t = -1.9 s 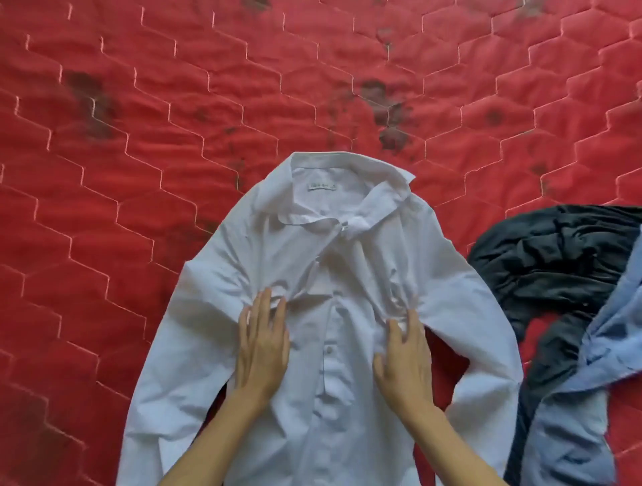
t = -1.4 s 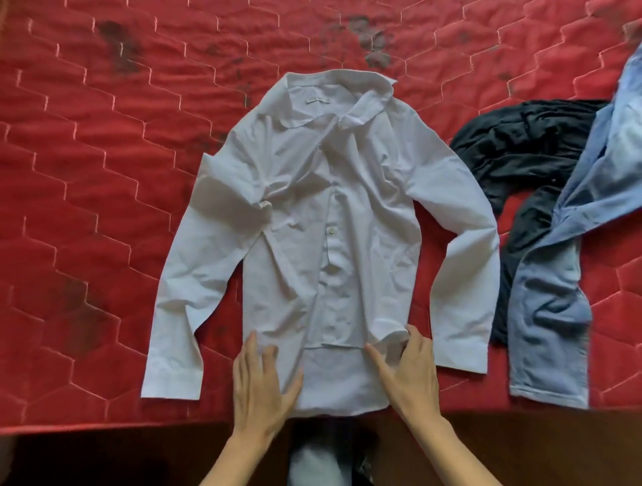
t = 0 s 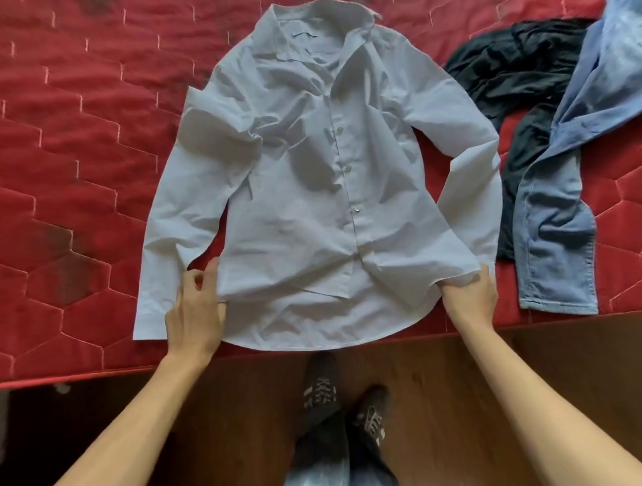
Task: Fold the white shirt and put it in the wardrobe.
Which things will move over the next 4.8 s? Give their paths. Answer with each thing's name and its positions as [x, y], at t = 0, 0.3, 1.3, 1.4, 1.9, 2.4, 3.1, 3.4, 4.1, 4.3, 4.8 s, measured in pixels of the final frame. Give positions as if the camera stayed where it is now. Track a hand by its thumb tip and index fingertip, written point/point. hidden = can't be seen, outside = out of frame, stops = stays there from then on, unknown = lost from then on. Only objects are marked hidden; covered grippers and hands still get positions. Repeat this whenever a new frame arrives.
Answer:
white button-up shirt: [336, 185] [330, 177] [331, 188] [331, 190] [330, 193] [330, 190] [339, 191] [370, 163] [497, 55] [487, 62] [511, 47]
left hand: [217, 304]/[212, 263] [194, 275]/[204, 261] [275, 312]/[275, 335] [280, 323]/[269, 345] [277, 347]/[289, 357] [302, 365]/[304, 395] [425, 233]/[428, 239] [476, 208]/[470, 221] [581, 140]/[586, 175] [590, 154]/[597, 169] outside
right hand: [443, 275]/[456, 269] [481, 285]/[479, 284] [399, 288]/[418, 295] [407, 282]/[424, 292] [390, 337]/[396, 331] [406, 348]/[414, 366] [479, 262]/[496, 263] [471, 238]/[501, 245] outside outside outside

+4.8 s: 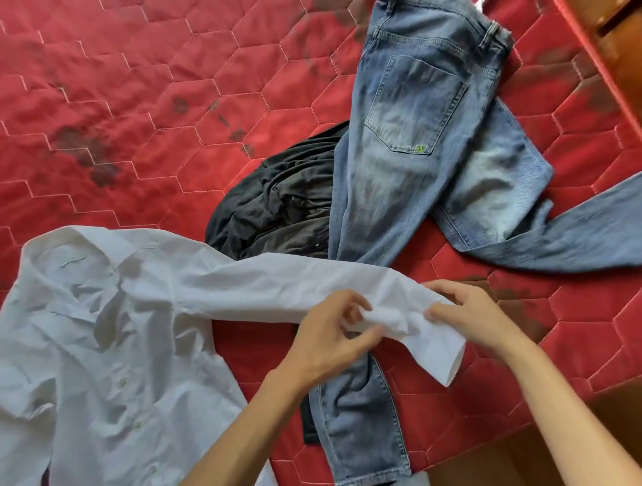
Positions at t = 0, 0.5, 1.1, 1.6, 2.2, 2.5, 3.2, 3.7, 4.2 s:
white button-up shirt: [130, 391] [87, 433] [58, 450] [120, 408] [119, 409] [125, 405] [117, 412] [103, 421] outside
left hand: [384, 328]/[372, 312] [267, 354]/[250, 297] outside [24, 392]/[35, 388] [4, 397]/[4, 390] [8, 399]/[8, 392] [11, 415]/[22, 401] outside outside
right hand: [429, 316]/[413, 296] [298, 307]/[279, 313] [157, 354]/[155, 322] [183, 330]/[218, 313] [195, 331]/[199, 339] [190, 345]/[217, 312] [200, 340]/[215, 315] [57, 407]/[49, 388] outside

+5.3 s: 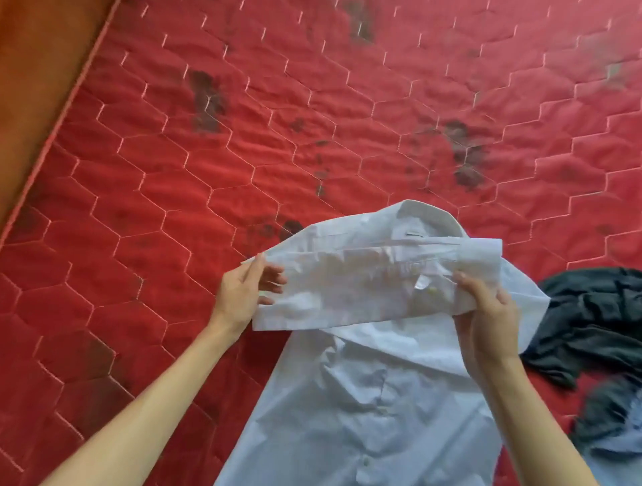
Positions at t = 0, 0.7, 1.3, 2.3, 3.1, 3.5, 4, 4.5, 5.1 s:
white button-up shirt: [381, 361] [397, 375] [383, 394] [378, 438] [419, 366] [416, 304] [410, 295] [408, 298] [395, 319]
left hand: [260, 256]/[278, 271] [327, 290]/[307, 275] [296, 359]/[275, 351] outside [270, 299]/[290, 275] [325, 191]/[303, 183] [320, 270]/[296, 267] [297, 310]/[281, 331] [293, 357]/[282, 344]
right hand: [455, 277]/[454, 269] [534, 363]/[531, 360] [507, 395]/[501, 398] outside [577, 394]/[574, 382] [535, 261]/[538, 256] [493, 322]/[522, 308] [517, 383]/[517, 385] [484, 443]/[496, 432]

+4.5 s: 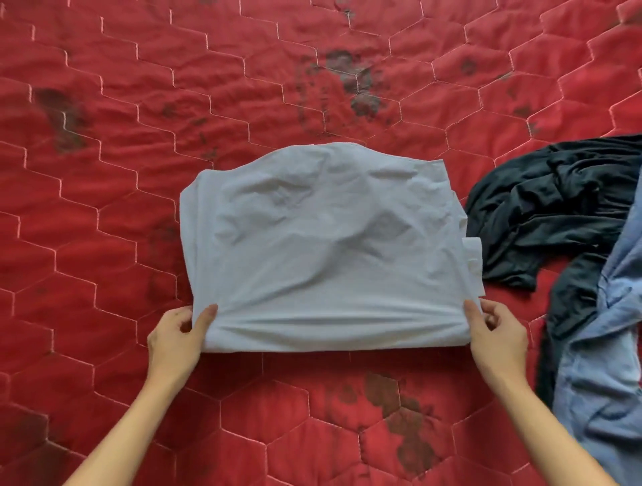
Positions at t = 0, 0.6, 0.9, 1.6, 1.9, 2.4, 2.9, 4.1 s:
white button-up shirt: [329, 253] [329, 280] [329, 291] [253, 284] [242, 300] [245, 302] [239, 307] [259, 330]
left hand: [213, 307]/[203, 335] [227, 357]/[218, 347] [221, 354]/[217, 351] [216, 357]/[202, 347] [149, 342]/[198, 341] [191, 311]/[179, 319] [241, 302]/[239, 280] [221, 413]/[206, 390]
right hand: [468, 301]/[471, 303] [457, 375]/[469, 359] [440, 363]/[444, 367] [209, 345]/[204, 332] [206, 387]/[213, 364] [292, 342]/[319, 320] [320, 319]/[321, 325] [328, 395]/[338, 331]

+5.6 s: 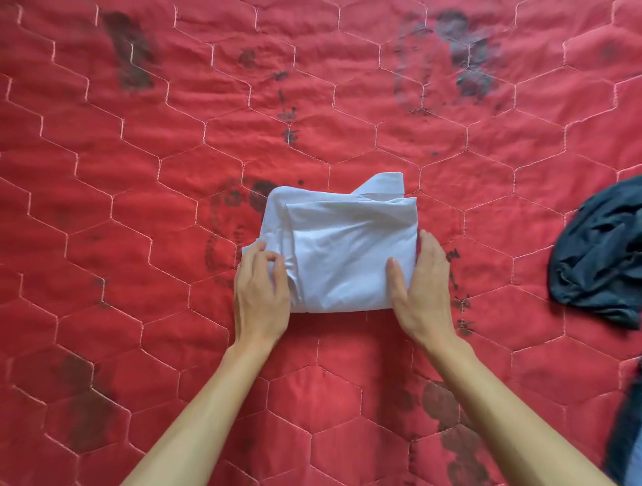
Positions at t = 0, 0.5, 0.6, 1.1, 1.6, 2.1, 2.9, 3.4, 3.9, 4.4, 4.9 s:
white button-up shirt: [338, 251] [338, 251] [337, 250] [333, 251] [335, 250] [343, 315] hidden hidden hidden hidden hidden
left hand: [277, 260]/[279, 262] [288, 270]/[279, 277] [269, 266]/[270, 275] [251, 255]/[247, 233] [291, 242]/[266, 210] [297, 312]/[288, 316] unknown
right hand: [394, 260]/[424, 232] [385, 269]/[407, 250] [388, 268]/[407, 249] [383, 263]/[404, 220] [365, 241]/[385, 206] [375, 299]/[380, 300] unknown

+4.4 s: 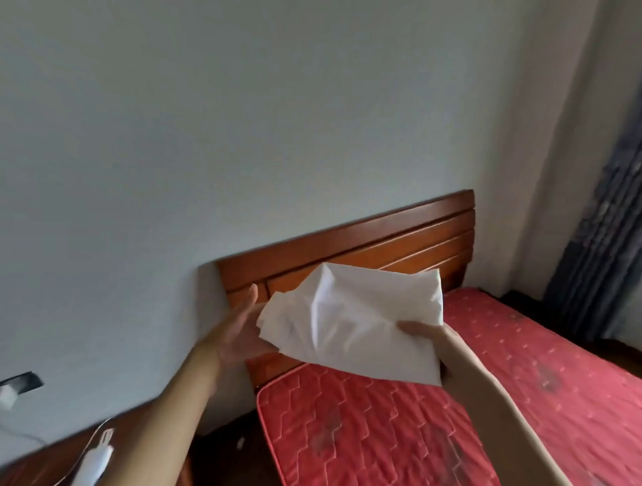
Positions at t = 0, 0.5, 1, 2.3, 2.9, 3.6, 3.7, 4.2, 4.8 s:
white button-up shirt: [359, 321] [65, 371] outside hidden hidden hidden hidden hidden hidden
left hand: [268, 285]/[294, 300] outside/[15, 413] outside unknown
right hand: [397, 327]/[395, 315] [91, 358]/[87, 340] outside unknown

